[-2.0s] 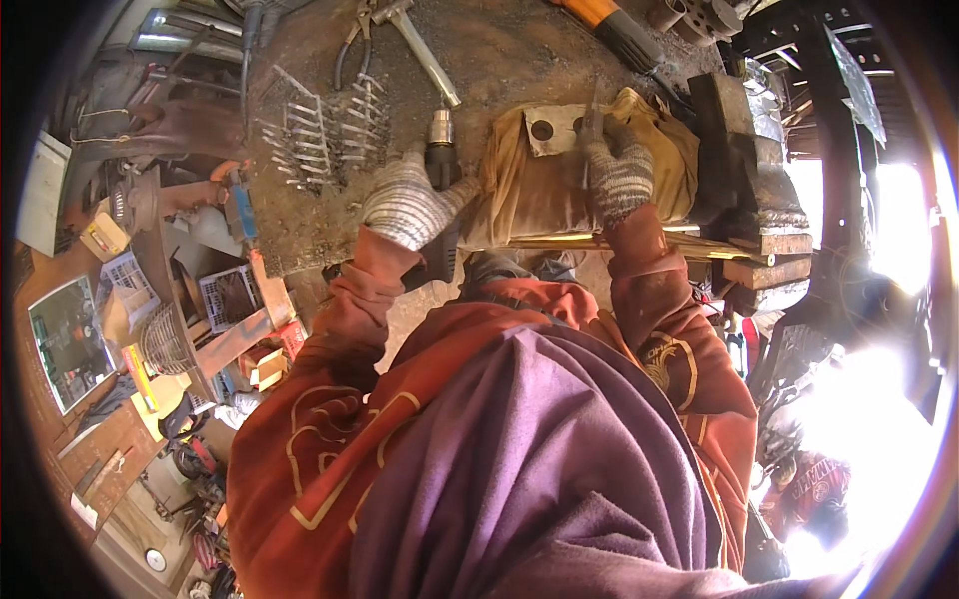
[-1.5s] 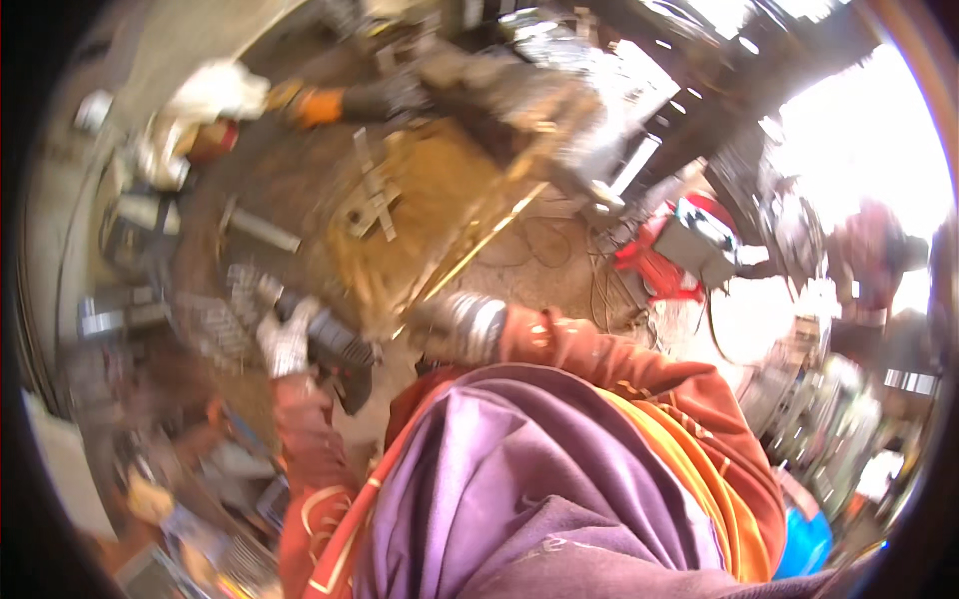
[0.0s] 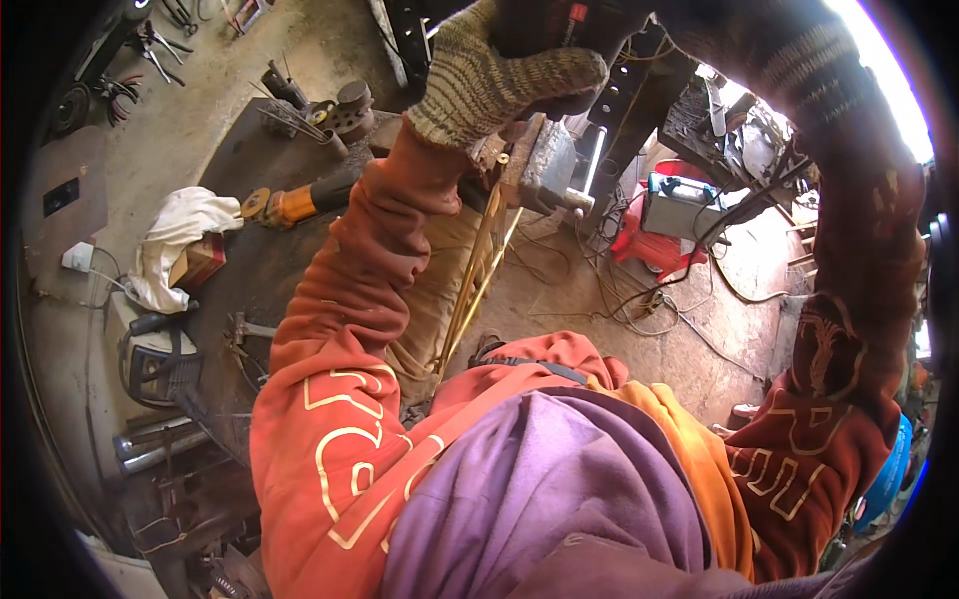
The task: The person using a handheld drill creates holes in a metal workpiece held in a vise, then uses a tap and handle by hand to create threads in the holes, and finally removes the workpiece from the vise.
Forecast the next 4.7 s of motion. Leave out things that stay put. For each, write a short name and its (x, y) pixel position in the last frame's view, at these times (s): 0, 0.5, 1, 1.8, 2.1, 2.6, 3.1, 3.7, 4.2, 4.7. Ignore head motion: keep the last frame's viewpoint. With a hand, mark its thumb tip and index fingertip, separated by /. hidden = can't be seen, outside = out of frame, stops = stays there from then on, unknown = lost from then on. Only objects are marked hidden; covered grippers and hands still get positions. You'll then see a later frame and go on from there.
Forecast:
dark grey handheld electric drill: (569, 24) (532, 19) (528, 30) (511, 42) (508, 29) (547, 171) (316, 423) (376, 391) (332, 362) (332, 362)
steel tap wrench with tap: (357, 257) (357, 257) (357, 257) (357, 257) (357, 257) (357, 257) (357, 257) (369, 267) (454, 124) (479, 131)
left hand: (617, 55)/(594, 12) (574, 35)/(561, 3) (574, 42)/(555, 5) (560, 59)/(533, 17) (570, 36)/outside (483, 128)/(464, 103) (206, 378)/(241, 346) (313, 332)/(313, 342) (316, 194)/(313, 186) (459, 128)/(453, 116)
right hand: (629, 48)/outside (605, 2)/outside outside outside outside (591, 261)/(584, 161) (422, 361)/(394, 332) (369, 285)/(370, 266) (460, 117)/(445, 136) (492, 135)/(505, 156)

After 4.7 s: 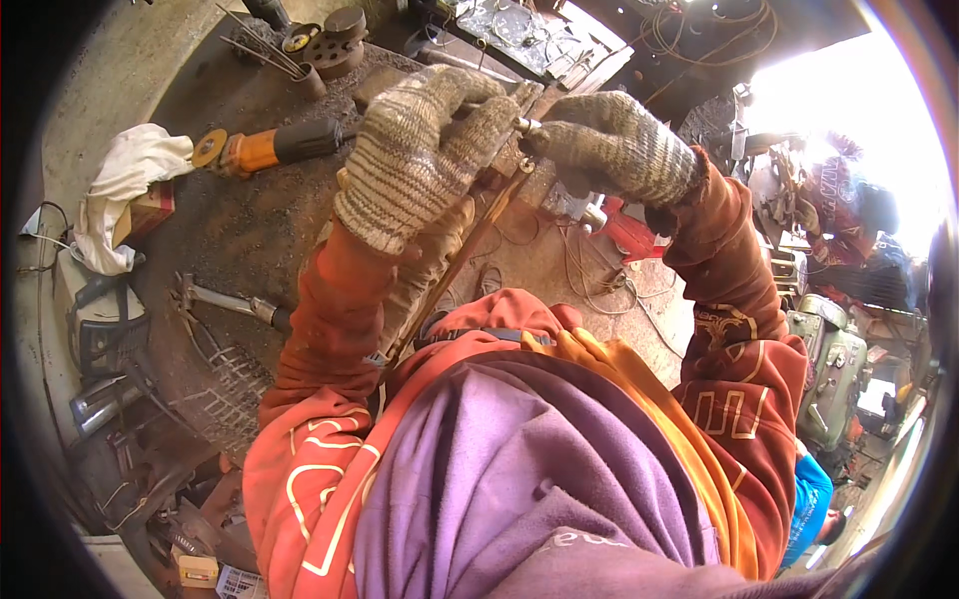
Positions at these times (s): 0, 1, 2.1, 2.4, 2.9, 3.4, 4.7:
steel tap wrench with tap: (524, 127) (546, 134) (534, 170) (537, 165) (516, 155) (553, 146) (529, 141)
left hand: (497, 113)/(492, 94) (518, 82)/(539, 53) (521, 232)/(496, 187) (551, 217)/(533, 189) (534, 186)/(516, 174) (563, 84)/(542, 96) (497, 152)/(485, 127)
right hand: (539, 138)/(540, 160) (552, 157)/(539, 151) (499, 157)/(473, 149) (544, 157)/(524, 154) (519, 161)/(515, 159) (552, 155)/(551, 174) (530, 153)/(513, 148)

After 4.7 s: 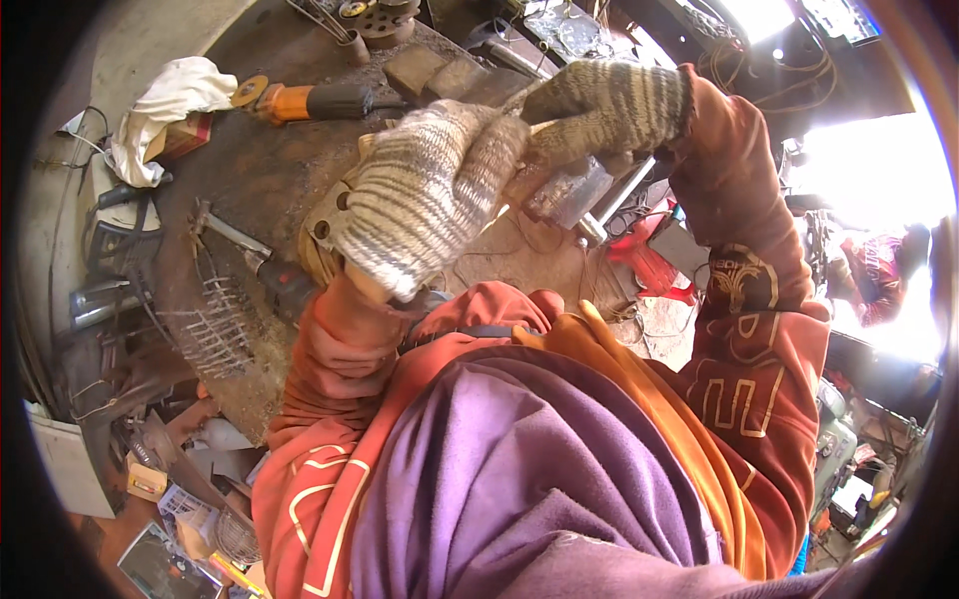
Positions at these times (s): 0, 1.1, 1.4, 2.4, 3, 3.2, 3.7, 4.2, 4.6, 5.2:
steel tap wrench with tap: (527, 135) (534, 158) (499, 111) (540, 132) (498, 137) (505, 138) (555, 147) (517, 160) (527, 149) (537, 146)
left hand: (491, 140)/(488, 114) (561, 151)/(564, 93) (585, 234)/(603, 176) (528, 32)/(535, 10) (545, 285)/(542, 272) (545, 246)/(539, 224) (510, 53)/(510, 30) (518, 60)/(513, 34) (471, 94)/(466, 72) (543, 118)/(534, 71)
right hand: (527, 147)/(517, 141) (583, 51)/(586, 66) (439, 15)/(472, 3) (593, 90)/(598, 62) (439, 75)/(435, 60) (460, 73)/(449, 49) (579, 133)/(578, 81) (461, 76)/outside (528, 103)/(510, 55) (506, 27)/outside

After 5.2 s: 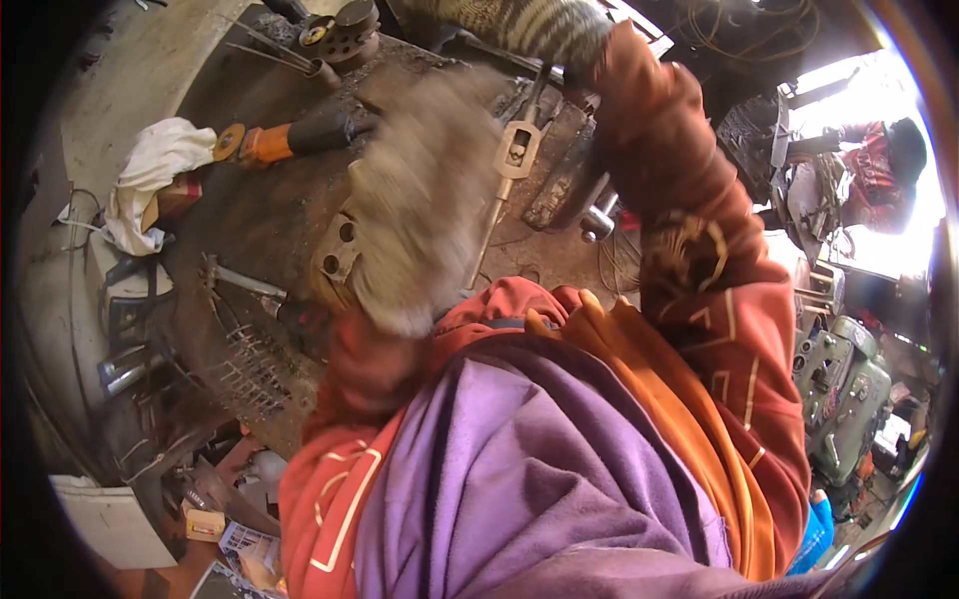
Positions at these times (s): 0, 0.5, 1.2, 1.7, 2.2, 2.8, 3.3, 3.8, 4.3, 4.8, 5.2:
steel tap wrench with tap: (518, 150) (527, 160) (514, 154) (512, 161) (510, 172) (522, 145) (516, 150) (511, 155) (506, 153) (532, 147) (526, 160)
left hand: (513, 132)/(493, 84) (462, 119)/(453, 96) (479, 143)/(463, 101) (435, 114)/(434, 91) (489, 61)/(502, 36) (497, 181)/(490, 137) (555, 26)/(552, 16) (505, 192)/(491, 151) (486, 63)/(503, 35) (516, 178)/(502, 122) (443, 95)/(452, 74)
right hand: (456, 36)/outside (515, 117)/(502, 50) (435, 76)/outside (507, 98)/(500, 47) (429, 79)/outside (446, 92)/(426, 61) (442, 190)/(473, 91) (444, 69)/(447, 30) (476, 173)/(495, 75) (459, 48)/(463, 19) (513, 122)/(507, 48)

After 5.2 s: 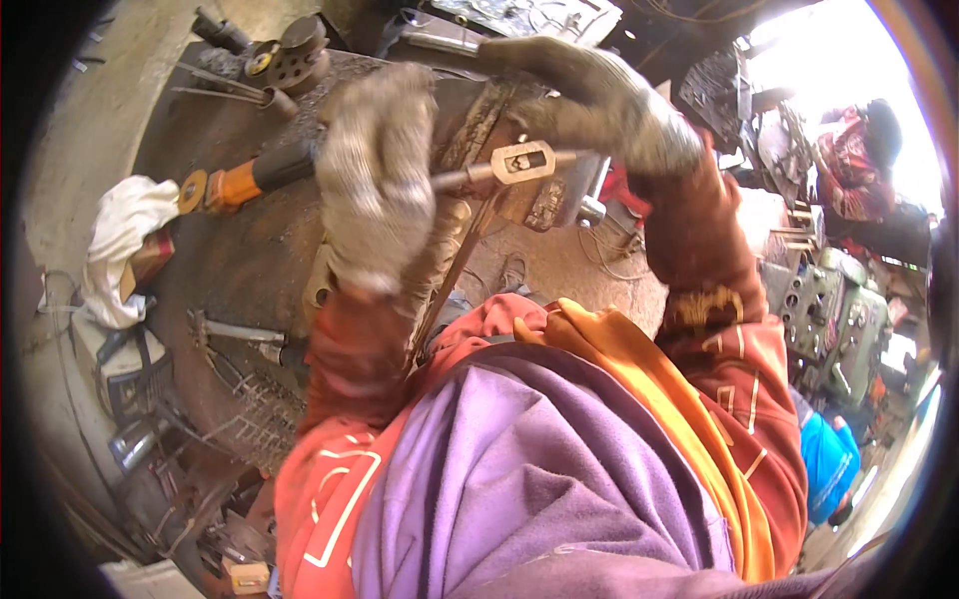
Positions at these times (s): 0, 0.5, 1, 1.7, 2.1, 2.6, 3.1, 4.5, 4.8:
steel tap wrench with tap: (523, 162) (514, 162) (506, 161) (509, 145) (517, 157) (539, 105) (501, 162) (495, 170) (502, 165)
left hand: (426, 103)/(432, 79) (437, 50)/(446, 24) (458, 171)/(436, 147) (427, 64)/(440, 54) (441, 156)/(441, 136) (585, 56)/(572, 39) (489, 186)/(464, 157) (570, 46)/(604, 23) (402, 118)/(414, 70)
right hand: (508, 125)/(486, 45) (356, 146)/(373, 11) (451, 108)/(417, 68) (431, 24)/outside (454, 109)/(429, 53) (348, 237)/(368, 73) (463, 122)/(435, 53) (332, 312)/(330, 146) (441, 52)/outside

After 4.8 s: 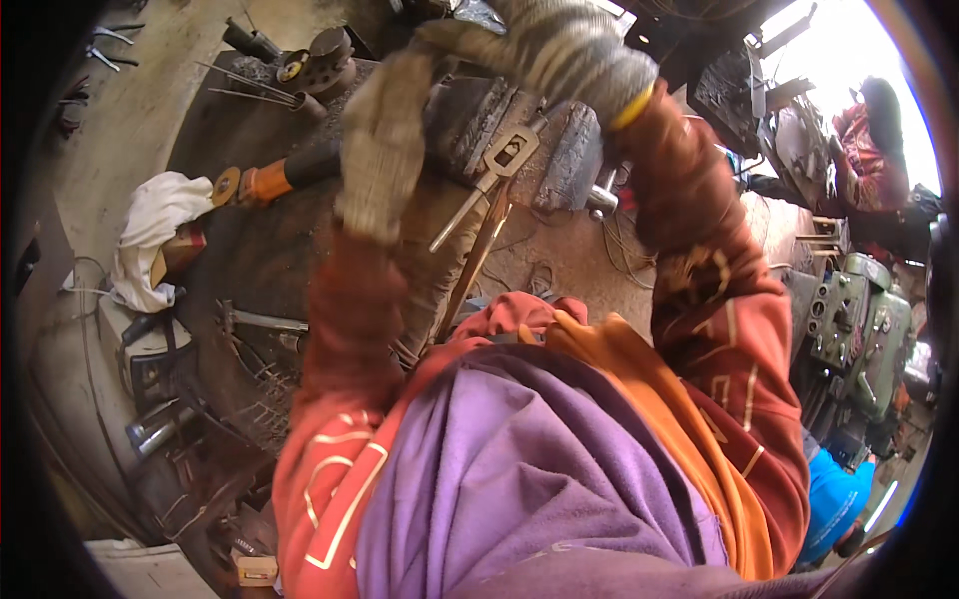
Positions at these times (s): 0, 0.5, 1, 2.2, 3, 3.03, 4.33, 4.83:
steel tap wrench with tap: (511, 151) (514, 148) (517, 142) (510, 154) (531, 142) (517, 145) (515, 145) (530, 140)
left hand: (420, 114)/(429, 70) (480, 52)/(486, 33) (457, 93)/(464, 60) (385, 105)/(423, 101) (431, 112)/(443, 82) (424, 135)/(442, 104) (440, 26)/(451, 31) (562, 41)/(563, 46)
right hand: (450, 51)/(461, 0) (488, 187)/(505, 69) (442, 68)/(462, 19) (502, 94)/(487, 51) (473, 76)/(481, 43) (495, 85)/(499, 58) (533, 174)/(536, 93) (528, 204)/(635, 128)

